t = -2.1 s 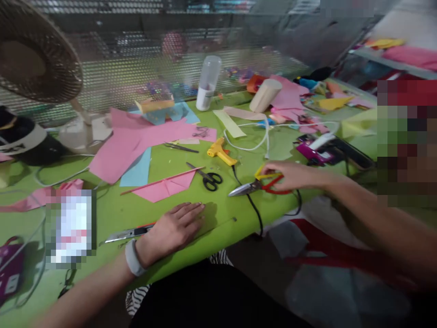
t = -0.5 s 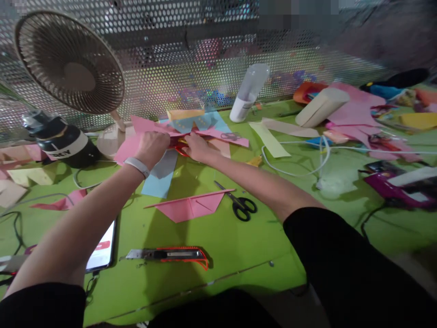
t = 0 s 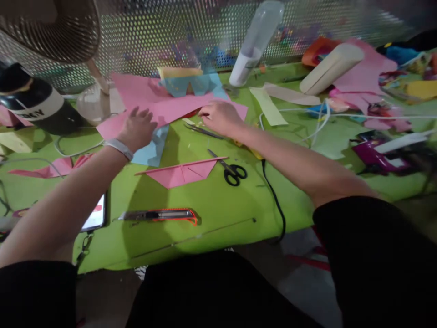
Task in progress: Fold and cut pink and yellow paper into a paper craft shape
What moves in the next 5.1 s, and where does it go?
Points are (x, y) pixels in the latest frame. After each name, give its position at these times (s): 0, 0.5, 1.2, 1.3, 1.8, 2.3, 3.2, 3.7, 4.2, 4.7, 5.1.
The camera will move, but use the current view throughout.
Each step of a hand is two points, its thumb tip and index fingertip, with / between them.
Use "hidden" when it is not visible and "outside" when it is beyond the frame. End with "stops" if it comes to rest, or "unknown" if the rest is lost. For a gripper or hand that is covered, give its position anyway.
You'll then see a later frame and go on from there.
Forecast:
left hand: (156, 128)/(156, 126) (164, 199)/(165, 183) (177, 184)/(180, 183) (178, 187)/(181, 184) (176, 187)/(184, 179) (175, 186)/(182, 177) (177, 185)/(181, 177) (175, 185)/(180, 177) (175, 186)/(181, 177) (176, 183)/(179, 176) (172, 182)/(174, 172)
right hand: (203, 118)/(198, 120) (222, 174)/(220, 169) (193, 182)/(193, 171) (192, 184)/(192, 173) (191, 176)/(196, 178) (191, 173)/(194, 174) (192, 173)/(194, 174) (190, 172)/(191, 174) (187, 179)/(190, 174) (194, 173)/(196, 168) (204, 155)/(200, 158)

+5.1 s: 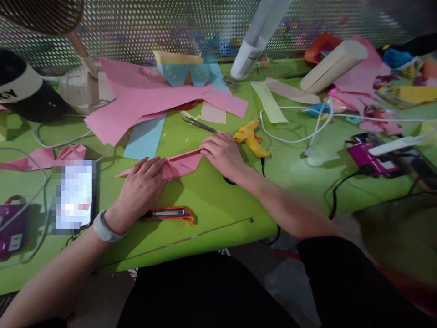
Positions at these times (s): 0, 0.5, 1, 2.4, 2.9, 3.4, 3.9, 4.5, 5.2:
right hand: (201, 149)/(197, 152) (198, 154)/(194, 152) (174, 168)/(178, 171) (174, 164)/(175, 159) (174, 163)/(175, 157) stops

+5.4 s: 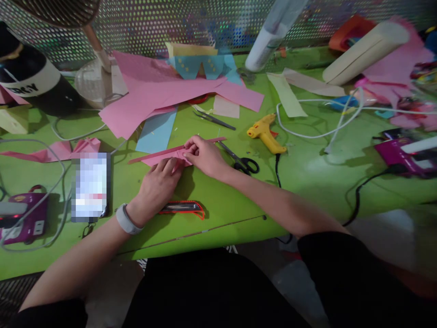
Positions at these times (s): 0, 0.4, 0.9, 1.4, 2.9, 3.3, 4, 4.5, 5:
folded pink paper piece: (179, 155) (179, 156) (179, 156) (179, 156) (180, 156) (180, 156) (183, 169) stops
left hand: (174, 174)/(182, 163) (174, 174)/(182, 163) (175, 174)/(183, 163) (175, 174)/(183, 164) (175, 174)/(182, 162) (173, 170)/(174, 159) (177, 181)/(174, 170) (174, 182)/(175, 180) (178, 177)/(177, 178)
right hand: (185, 155)/(185, 150) (185, 155)/(185, 151) (186, 154)/(184, 151) (186, 150)/(186, 152) (194, 185)/(186, 159) (199, 166)/(195, 157) (197, 177)/(200, 176) stops

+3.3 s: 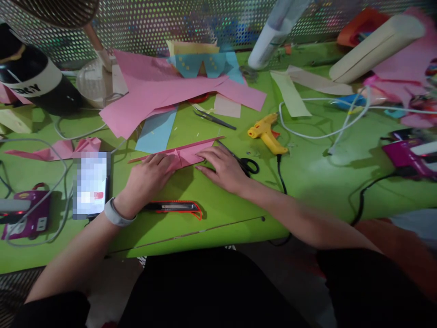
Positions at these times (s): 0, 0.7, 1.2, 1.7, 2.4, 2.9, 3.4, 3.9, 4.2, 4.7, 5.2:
folded pink paper piece: (179, 156) (182, 169) (182, 171) (183, 171) (179, 171) (178, 170) stops
left hand: (172, 170)/(173, 159) (176, 181)/(173, 170) (172, 182)/(173, 180) (176, 177)/(175, 177) (176, 181)/(171, 177) (175, 179)/(167, 181) (176, 178)/(168, 177) (190, 202)/(182, 176) (193, 209)/(181, 179) (197, 212)/(181, 179) (198, 213)/(182, 180)
right hand: (197, 167)/(194, 157) (196, 177)/(199, 176) (194, 177)/(199, 176) (193, 177)/(200, 177) (176, 168)/(185, 172) (176, 168)/(183, 171) (176, 169)/(182, 169) (178, 168)/(182, 168) (178, 168)/(182, 169) (183, 160)/(182, 165) (184, 163)/(181, 164)

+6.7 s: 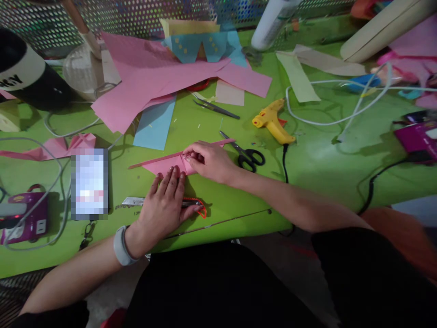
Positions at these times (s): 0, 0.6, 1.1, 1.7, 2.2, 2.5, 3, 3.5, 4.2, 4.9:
left hand: (202, 207)/(185, 174) (202, 208)/(184, 174) (201, 208)/(184, 174) (201, 210)/(184, 174) (201, 210)/(183, 173) (199, 211)/(183, 172) (199, 211)/(184, 172) (198, 213)/(183, 173) (199, 216)/(185, 173) (201, 223)/(184, 175)
right hand: (187, 158)/(184, 158) (190, 174)/(199, 173) (185, 161)/(191, 163) (189, 166)/(184, 163) (188, 159)/(180, 156) (187, 160)/(179, 157) (188, 161)/(179, 156) (188, 162)/(180, 156) (188, 162)/(180, 158) (186, 173)/(181, 157)

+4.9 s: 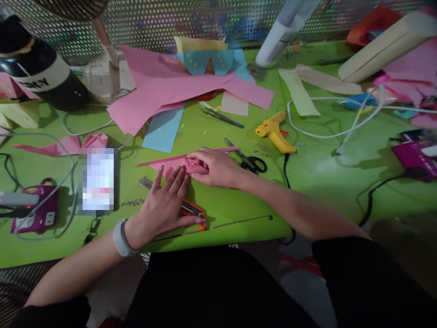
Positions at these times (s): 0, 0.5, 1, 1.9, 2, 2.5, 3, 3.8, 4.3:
left hand: (204, 224)/(190, 176) (204, 226)/(189, 177) (203, 225)/(187, 178) (205, 226)/(189, 176) (205, 226)/(189, 175) (199, 226)/(181, 179) (196, 230)/(177, 180) (196, 230)/(179, 180) (188, 171)/(173, 186)
right hand: (192, 175)/(187, 160) (192, 175)/(188, 165) (186, 176)/(187, 162) (190, 198)/(189, 177) (189, 198)/(190, 178) (188, 197)/(196, 186) (184, 181)/(195, 186) (191, 180)/(202, 184) (192, 179)/(203, 183)

